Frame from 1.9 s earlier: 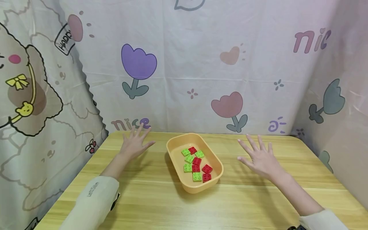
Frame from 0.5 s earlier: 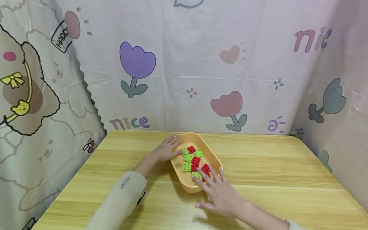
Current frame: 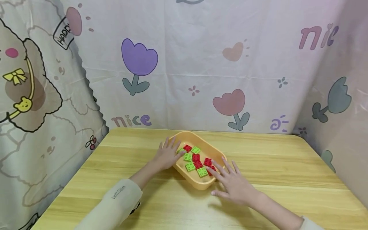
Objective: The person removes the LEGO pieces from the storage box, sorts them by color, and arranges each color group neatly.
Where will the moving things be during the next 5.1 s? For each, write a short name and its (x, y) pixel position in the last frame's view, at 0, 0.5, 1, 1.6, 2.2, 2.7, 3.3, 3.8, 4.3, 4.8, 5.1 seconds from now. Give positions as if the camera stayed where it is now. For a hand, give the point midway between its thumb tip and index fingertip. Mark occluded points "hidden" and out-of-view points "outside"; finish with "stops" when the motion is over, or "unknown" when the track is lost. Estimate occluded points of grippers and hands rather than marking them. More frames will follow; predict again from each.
orange plastic storage box: (197, 160) (197, 160) (197, 160) (198, 160) (197, 159) (199, 159) (198, 158) (202, 160) (206, 160) stops
right hand: (206, 182) (204, 172) unknown

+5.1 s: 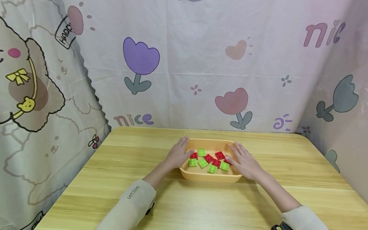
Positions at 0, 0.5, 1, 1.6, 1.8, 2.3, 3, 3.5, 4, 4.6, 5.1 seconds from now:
green square LEGO brick: (193, 163) (193, 163) (193, 163) (193, 163) (193, 163) (193, 163) (185, 162) (183, 164) (183, 164) (180, 165) (178, 165)

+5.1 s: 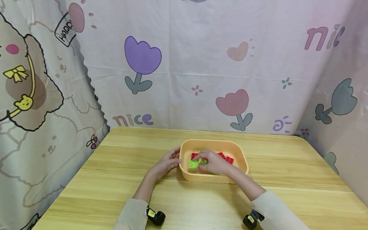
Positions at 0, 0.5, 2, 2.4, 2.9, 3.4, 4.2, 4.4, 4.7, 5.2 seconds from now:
green square LEGO brick: (194, 165) (196, 166) (184, 191) (182, 194) stops
right hand: (191, 166) (194, 168) (182, 195) (180, 197) (180, 197) (180, 199) (179, 197) (179, 197) (183, 186) (196, 164)

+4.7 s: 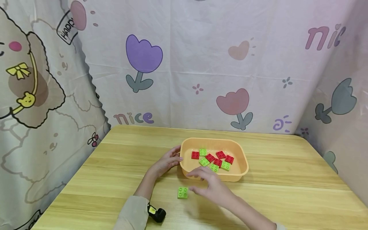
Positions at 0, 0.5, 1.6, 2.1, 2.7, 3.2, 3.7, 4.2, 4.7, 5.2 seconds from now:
green square LEGO brick: (204, 162) (204, 162) (204, 162) (203, 163) (203, 162) (203, 159) (203, 161) (202, 165) (201, 178) (200, 184)
right hand: (184, 184) (197, 162) (201, 163) (200, 165) (200, 163) (201, 161) (201, 163) (200, 168) (198, 179) (197, 188)

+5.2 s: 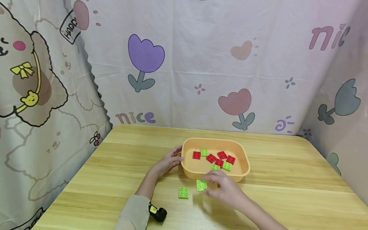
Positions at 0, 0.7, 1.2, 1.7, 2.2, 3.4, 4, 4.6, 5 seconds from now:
green square LEGO brick: (202, 185) (198, 193) stops
green square LEGO brick: (216, 167) (216, 167) (216, 167) (216, 167) (216, 167) (216, 167) (216, 167) (208, 168) (207, 168)
right hand: (198, 188) (195, 195) (194, 197) (194, 196) (194, 196) (206, 175) (210, 166) (201, 167) (204, 167)

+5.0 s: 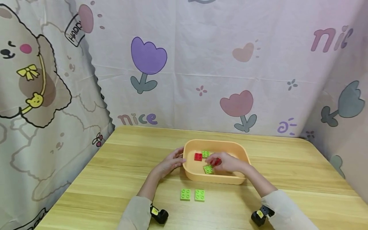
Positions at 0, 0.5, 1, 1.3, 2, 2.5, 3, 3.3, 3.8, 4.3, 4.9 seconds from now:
green square LEGO brick: (209, 169) (209, 169) (209, 168) (210, 165) (214, 161) (216, 170) (216, 184) (217, 188) (216, 192) (217, 195) (216, 196)
right hand: (206, 168) (206, 172) (207, 170) (208, 167) (212, 164) (214, 173) (214, 186) (215, 191) (215, 195) (215, 198) (213, 200)

